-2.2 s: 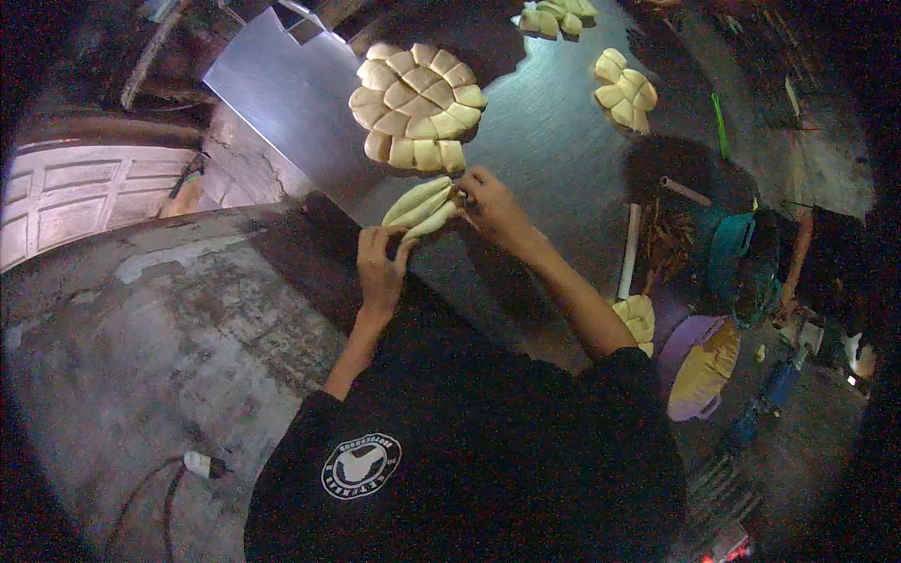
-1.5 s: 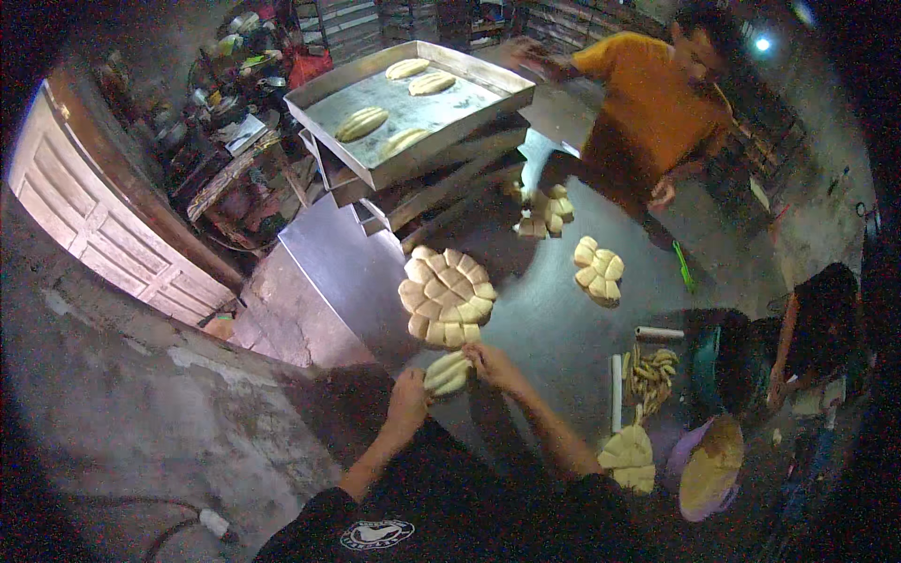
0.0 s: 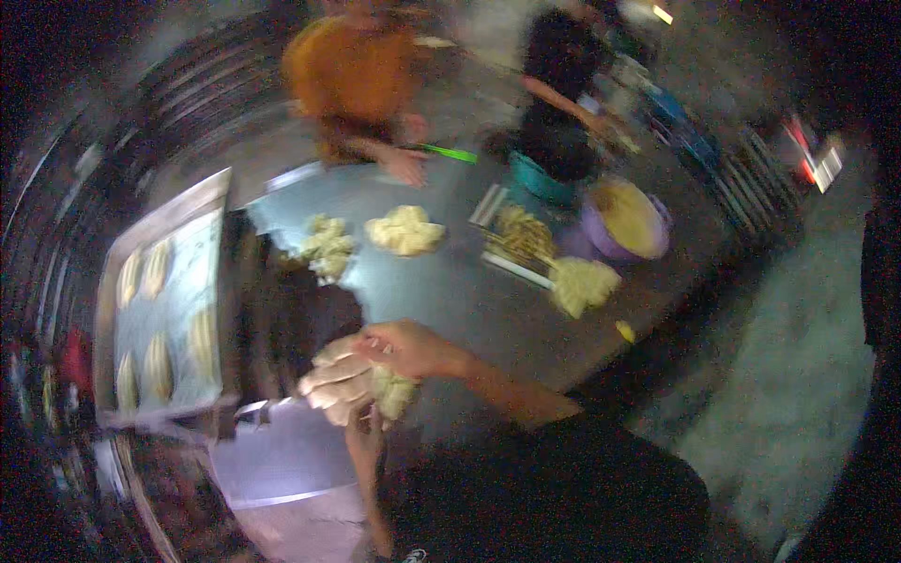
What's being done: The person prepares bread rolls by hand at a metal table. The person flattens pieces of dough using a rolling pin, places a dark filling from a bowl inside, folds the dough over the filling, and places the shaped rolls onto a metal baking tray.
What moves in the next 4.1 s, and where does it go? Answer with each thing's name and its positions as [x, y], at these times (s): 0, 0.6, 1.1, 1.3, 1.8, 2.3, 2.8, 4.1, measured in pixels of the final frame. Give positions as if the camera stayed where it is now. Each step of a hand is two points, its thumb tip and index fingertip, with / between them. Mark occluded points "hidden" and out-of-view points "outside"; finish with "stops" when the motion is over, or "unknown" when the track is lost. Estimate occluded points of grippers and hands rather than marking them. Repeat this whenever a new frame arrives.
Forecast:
pale dough piece: [403, 374] [403, 374] [403, 374] [403, 374] [403, 374] [444, 345] [622, 290] [539, 146]
left hand: [375, 410]/[371, 404] [496, 367]/[487, 361] [426, 400]/[416, 394] [384, 394]/[376, 390] [415, 408]/[409, 389] [416, 408]/[408, 391] [582, 302]/[574, 291] [492, 243]/[480, 229]
right hand: [357, 354]/[357, 347] [597, 324]/[609, 307] [500, 396]/[478, 368] [463, 359]/[454, 324] [440, 356]/[426, 349] [456, 333]/[453, 333] [602, 311]/[593, 295] [537, 152]/[533, 148]

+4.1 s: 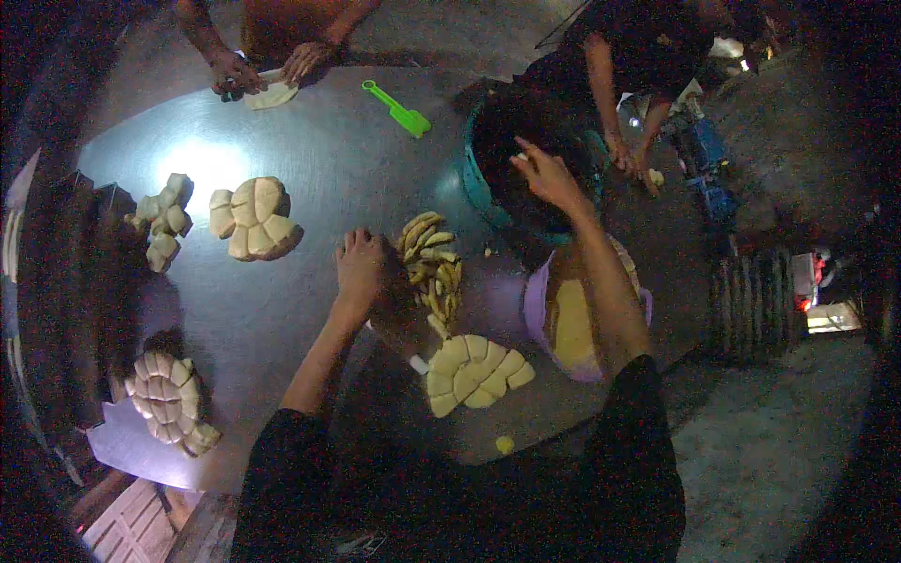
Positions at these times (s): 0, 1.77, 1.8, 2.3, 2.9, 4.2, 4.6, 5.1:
pale dough piece: [524, 158] [469, 562] outside outside [300, 448] [306, 403] [305, 403] [314, 405]
left hand: [385, 264]/[378, 239] [431, 546]/[437, 513] [433, 548]/[433, 515] [336, 562]/[315, 525] [293, 454]/[285, 440] [290, 390]/[241, 365] [293, 402]/[242, 392] [286, 400]/[232, 383]
right hand: [518, 159]/[518, 148] [490, 546]/[474, 524] [485, 552]/[470, 528] [386, 552]/[374, 534] [308, 452]/[317, 436] [301, 395]/[318, 364] [318, 402]/[338, 375] [326, 389]/[351, 363]

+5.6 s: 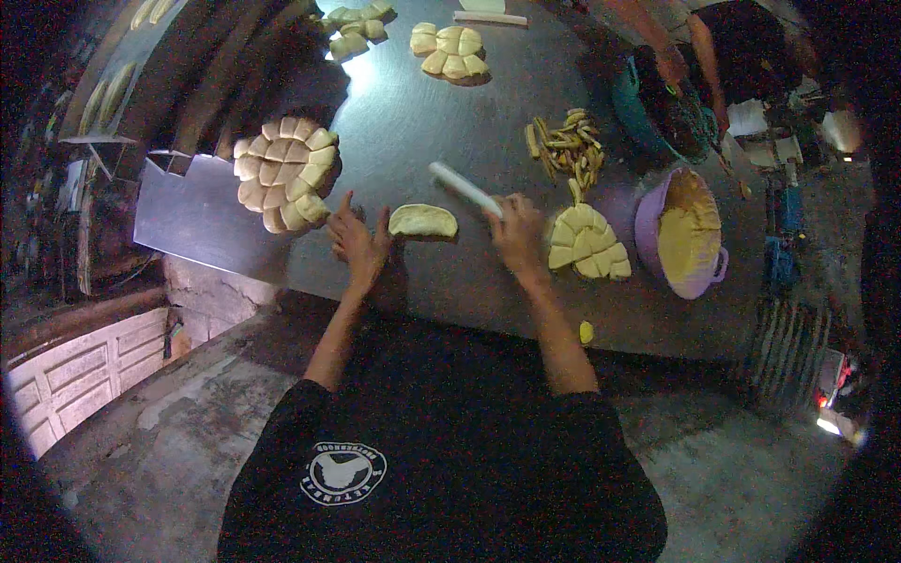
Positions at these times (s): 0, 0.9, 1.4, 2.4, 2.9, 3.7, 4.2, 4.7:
pale dough piece: [422, 221] [433, 228] [437, 229] [423, 219] [439, 241] [426, 215] [424, 210] [436, 229]
white rolling pin: [470, 191] [428, 198] [457, 189] [418, 249] [451, 199] [426, 233] [425, 245] [449, 171]
left hand: [390, 212]/[349, 193] [396, 208]/[400, 191] [433, 170]/[439, 155] [384, 261]/[379, 234] [437, 162]/[426, 149] [399, 206]/[374, 173] [380, 267]/[385, 235] [420, 118]/[410, 103]
right hand: [488, 212]/[496, 195] [454, 218]/[452, 193] [497, 161]/[526, 141] [456, 239]/[470, 210] [493, 174]/[518, 153] [465, 188]/[492, 161] [461, 234]/[471, 204] [482, 125]/[501, 109]

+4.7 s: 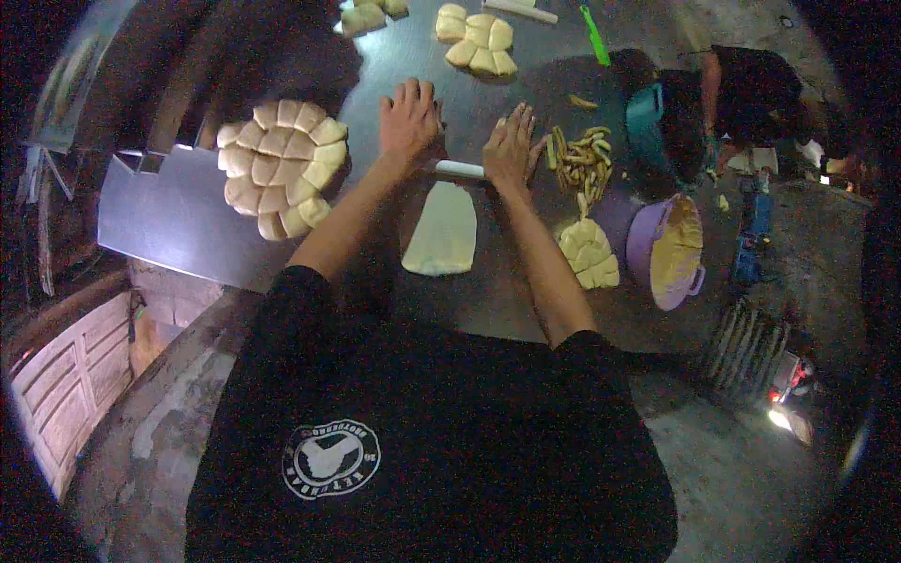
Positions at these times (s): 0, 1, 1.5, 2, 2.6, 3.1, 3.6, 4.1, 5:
pale dough piece: [442, 231] [433, 216] [435, 184] [438, 179] [370, 233] [352, 243] stops
pale dough piece: [314, 213] [314, 213] [314, 213] [314, 213] [314, 213] [314, 209] [314, 206] [314, 213] [377, 229]
white rolling pin: [458, 169] [528, 168] stops
left hand: [434, 110]/[425, 92] [418, 200]/[417, 168] [421, 207]/[411, 168] [422, 198]/[414, 161] [315, 219]/[311, 204] [363, 217]/[338, 216] [330, 218]/[306, 205] [288, 222]/[282, 211] [308, 240]/[286, 207]
right hand: [498, 125]/[519, 109] [443, 210]/[467, 175] [443, 206]/[463, 169] [459, 195]/[458, 164] [365, 251]/[387, 212] [545, 334]/[555, 317] [476, 296]/[490, 260] [416, 260]/[419, 219] [392, 222]/[376, 217]

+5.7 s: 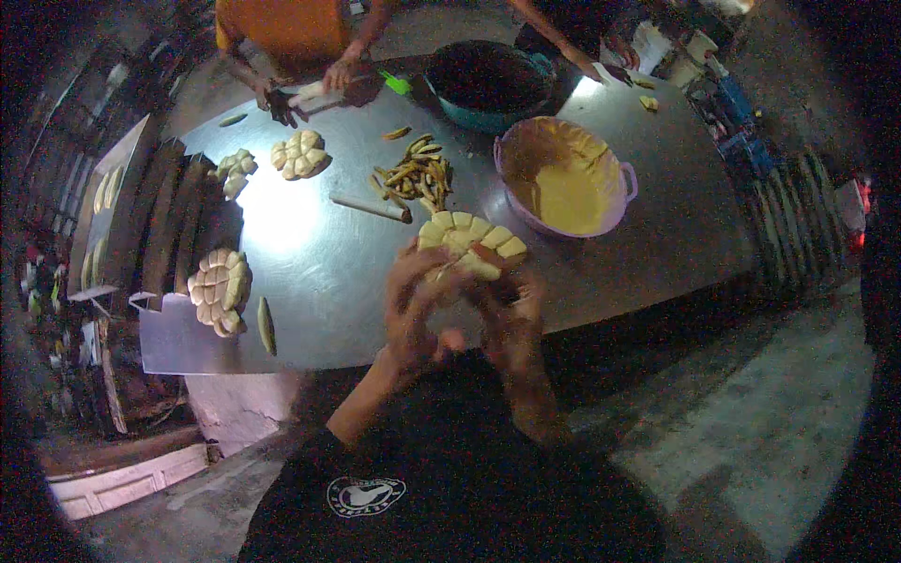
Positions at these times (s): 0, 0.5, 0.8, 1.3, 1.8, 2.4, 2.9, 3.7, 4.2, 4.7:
pale dough piece: [472, 267] [483, 238] [473, 114] [489, 121] [473, 110] [422, 213] [414, 285] [301, 288] [319, 293] [350, 300]
banana strip: [396, 134] [396, 134] [398, 135] [384, 163] [372, 203] [404, 211] [411, 288] hidden hidden hidden
left hand: [473, 335]/[464, 274] [483, 253]/[477, 215] [396, 153]/[389, 134] [379, 174]/[372, 167] [367, 214]/[367, 215] [354, 206]/[353, 195] [376, 272]/[399, 273] [305, 316]/[302, 277] [308, 293]/[312, 286] [333, 292]/[303, 272]
right hand: [464, 289]/[472, 249] [513, 214]/[504, 189] [475, 110]/[468, 97] [471, 87]/[478, 116] [467, 76]/[455, 99] [441, 175]/[420, 152] [445, 293]/[426, 256] [304, 282]/[298, 258] [318, 286]/[323, 283] [363, 293]/[383, 274]

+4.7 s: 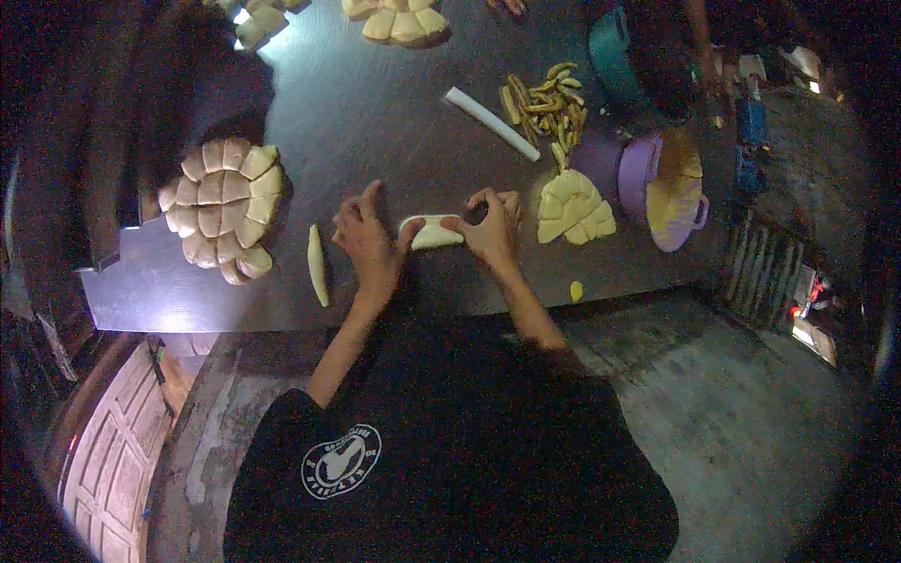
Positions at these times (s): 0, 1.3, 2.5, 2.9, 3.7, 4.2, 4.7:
pale dough piece: [432, 232] [417, 211] [429, 220] [440, 233] [423, 214] [424, 214] [436, 227]
white rolling pin: [493, 124] [493, 124] [410, 174] [441, 219] [429, 231] [429, 235] [439, 176]
left hand: [418, 222]/[376, 186] [391, 205]/[327, 189] [383, 184]/[375, 166] [419, 199]/[413, 183] [391, 217]/[365, 188] [388, 248]/[383, 224] [405, 132]/[387, 125]
right hand: [442, 220]/[472, 204] [436, 208]/[467, 183] [426, 115]/[434, 78] [464, 203]/[473, 167] [460, 189]/[476, 153] [468, 218]/[474, 182] [481, 117]/[511, 94]

